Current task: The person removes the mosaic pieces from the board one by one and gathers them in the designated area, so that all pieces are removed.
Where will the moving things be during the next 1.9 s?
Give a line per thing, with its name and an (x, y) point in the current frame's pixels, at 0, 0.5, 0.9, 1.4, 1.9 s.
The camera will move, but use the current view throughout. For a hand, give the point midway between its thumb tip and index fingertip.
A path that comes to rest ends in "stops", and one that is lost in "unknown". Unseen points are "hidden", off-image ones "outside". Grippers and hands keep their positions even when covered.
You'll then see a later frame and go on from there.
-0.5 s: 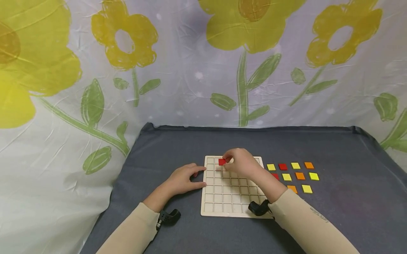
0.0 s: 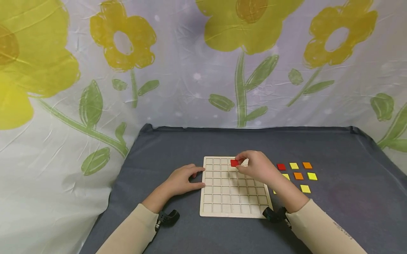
red square mosaic tile: (235, 163) (250, 164) (265, 167) (288, 177) (309, 186)
right hand: (231, 164) (247, 165) (260, 169) (283, 178) (301, 186)

